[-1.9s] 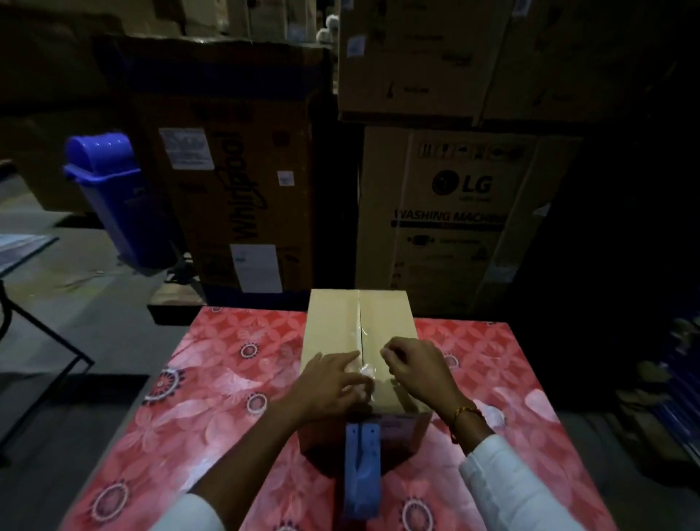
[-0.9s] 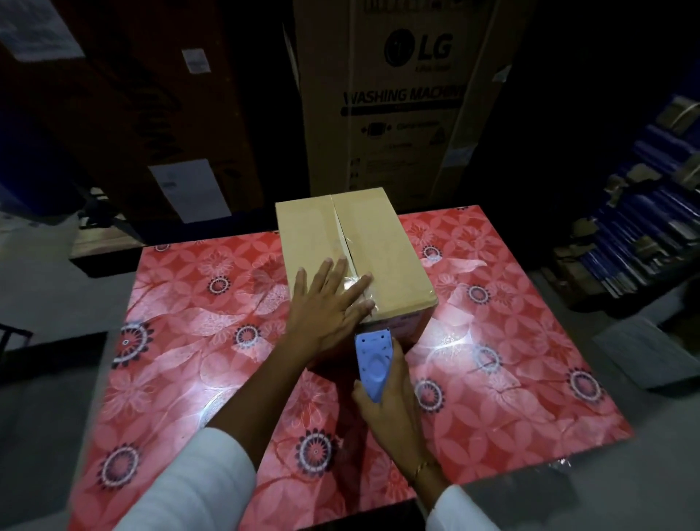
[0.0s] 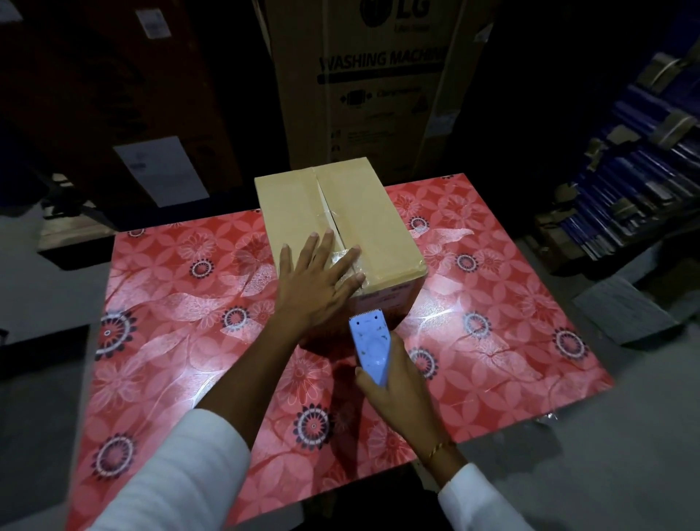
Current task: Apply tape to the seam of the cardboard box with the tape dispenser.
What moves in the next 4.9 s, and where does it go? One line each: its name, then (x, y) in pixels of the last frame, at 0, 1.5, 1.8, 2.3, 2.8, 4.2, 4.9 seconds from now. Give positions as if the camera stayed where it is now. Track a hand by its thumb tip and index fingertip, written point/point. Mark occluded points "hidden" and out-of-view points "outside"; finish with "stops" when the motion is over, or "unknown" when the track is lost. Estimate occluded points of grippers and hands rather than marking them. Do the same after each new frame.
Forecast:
blue tape dispenser with clear tape roll: (373, 353) (388, 395) (397, 376) (420, 352) (427, 342) (479, 322) (519, 332)
left hand: (358, 273)/(355, 242) (373, 310)/(357, 245) (375, 296)/(348, 246) (380, 293)/(344, 240) (348, 305)/(333, 240) (409, 259)/(415, 298) (452, 295)/(459, 301)
right hand: (357, 371)/(381, 330) (381, 370)/(375, 360) (394, 348)/(383, 339) (421, 328)/(403, 337) (427, 318)/(410, 337) (464, 300)/(442, 319) (495, 312)/(470, 299)

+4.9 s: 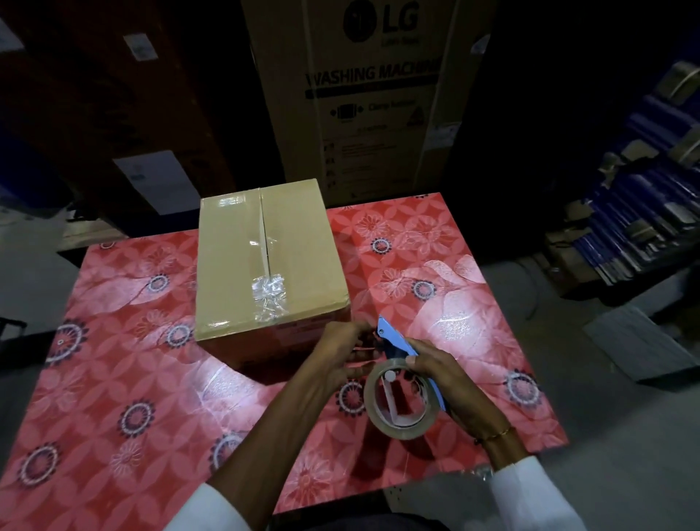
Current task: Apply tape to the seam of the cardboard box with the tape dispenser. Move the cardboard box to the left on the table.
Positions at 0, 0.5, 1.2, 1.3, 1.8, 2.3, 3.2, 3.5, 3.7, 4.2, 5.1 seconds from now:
small cardboard box: (270, 272) (270, 272) (270, 272) (270, 272) (270, 272) (273, 266) (264, 272) (264, 273) (261, 272) (191, 284) (140, 307)
blue tape dispenser with clear tape roll: (402, 386) (409, 388) (409, 383) (415, 379) (397, 377) stops
left hand: (373, 331)/(379, 338) (369, 325)/(369, 346) (375, 379)/(379, 383) (370, 379)/(371, 387) (278, 335)/(254, 317) (232, 314)/(204, 294) (253, 292)/(189, 261) (243, 281)/(189, 267) (231, 274)/(188, 265) (134, 324)/(109, 306) (271, 327)/(268, 306)
right hand: (405, 355)/(389, 337) (414, 356)/(405, 365) (423, 358)/(419, 373) (430, 355)/(427, 372) (355, 320)/(364, 289) (282, 311)/(299, 285) (256, 285)/(278, 245) (258, 269)/(279, 251) (273, 263)/(272, 249) (207, 313)/(201, 300) (342, 333)/(334, 327)

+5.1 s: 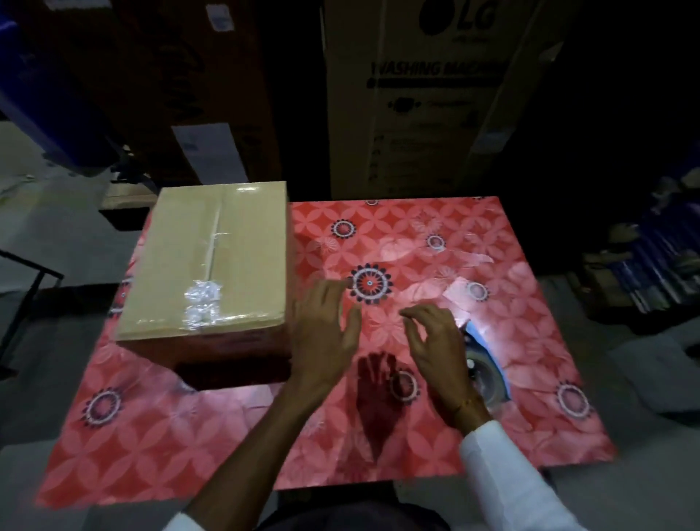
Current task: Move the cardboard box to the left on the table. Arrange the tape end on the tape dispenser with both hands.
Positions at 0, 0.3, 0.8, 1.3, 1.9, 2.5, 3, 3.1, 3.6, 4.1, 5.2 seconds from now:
blue tape dispenser with clear tape roll: (481, 372) (482, 372) (487, 374) (470, 387) (476, 398) (474, 411) (466, 413) (464, 414) (466, 411) (465, 414) (472, 418)
left hand: (355, 305)/(351, 285) (433, 348)/(429, 337) (446, 342)/(444, 350) (441, 356)/(444, 353) (457, 364)/(441, 357) (472, 382)/(450, 367) (442, 357)/(439, 358) (441, 357)/(438, 363) (432, 356)/(434, 363) (448, 362)/(442, 370) (426, 353)/(434, 365)
right hand: (410, 321)/(402, 315) (482, 344)/(485, 328) (461, 343)/(456, 336) (448, 356)/(442, 338) (450, 347)/(453, 351) (455, 344)/(455, 349) (447, 345)/(449, 349) (446, 345)/(449, 350) (454, 355)/(457, 356) (456, 365)/(455, 362) (455, 365)/(456, 359)

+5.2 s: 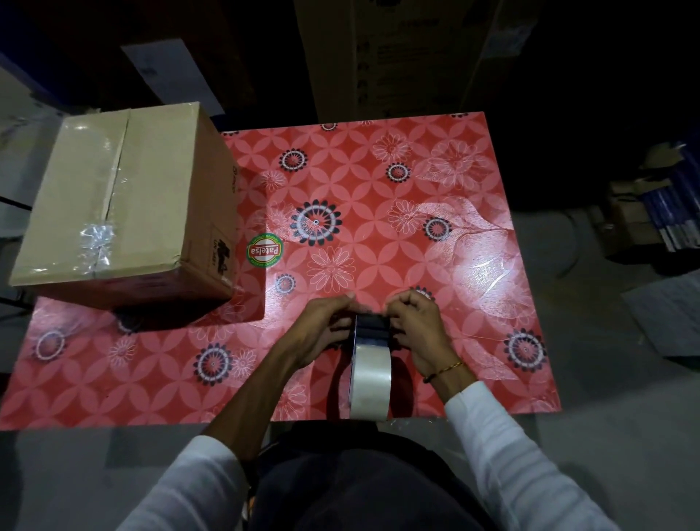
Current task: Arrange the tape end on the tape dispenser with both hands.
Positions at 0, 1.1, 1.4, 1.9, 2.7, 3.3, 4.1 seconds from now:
right hand: (389, 311)/(387, 305) (386, 311)/(381, 310) (388, 314)/(381, 315) (391, 315)/(381, 314) (390, 315)/(383, 313) (388, 315)/(381, 313) (361, 303)/(368, 320)

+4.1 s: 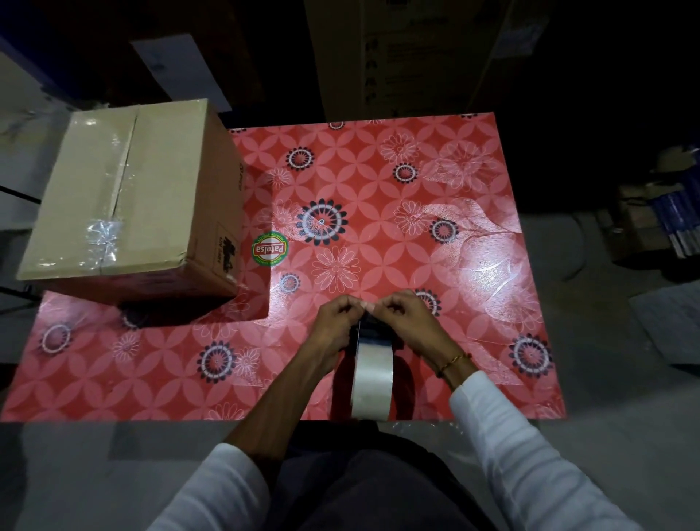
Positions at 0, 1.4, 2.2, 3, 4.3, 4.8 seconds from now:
blue tape dispenser with clear tape roll: (373, 370) (373, 370) (367, 370) (370, 370) (400, 331) (416, 305)
left hand: (364, 308)/(368, 310) (374, 320)/(372, 318) (371, 314)/(372, 319) (374, 306)/(371, 313) (393, 294)/(391, 277) (412, 276)/(407, 254)
right hand: (365, 304)/(372, 321) (385, 316)/(387, 323) (388, 312)/(385, 303) (381, 321)/(368, 322) (404, 295)/(393, 285) (427, 271)/(416, 261)

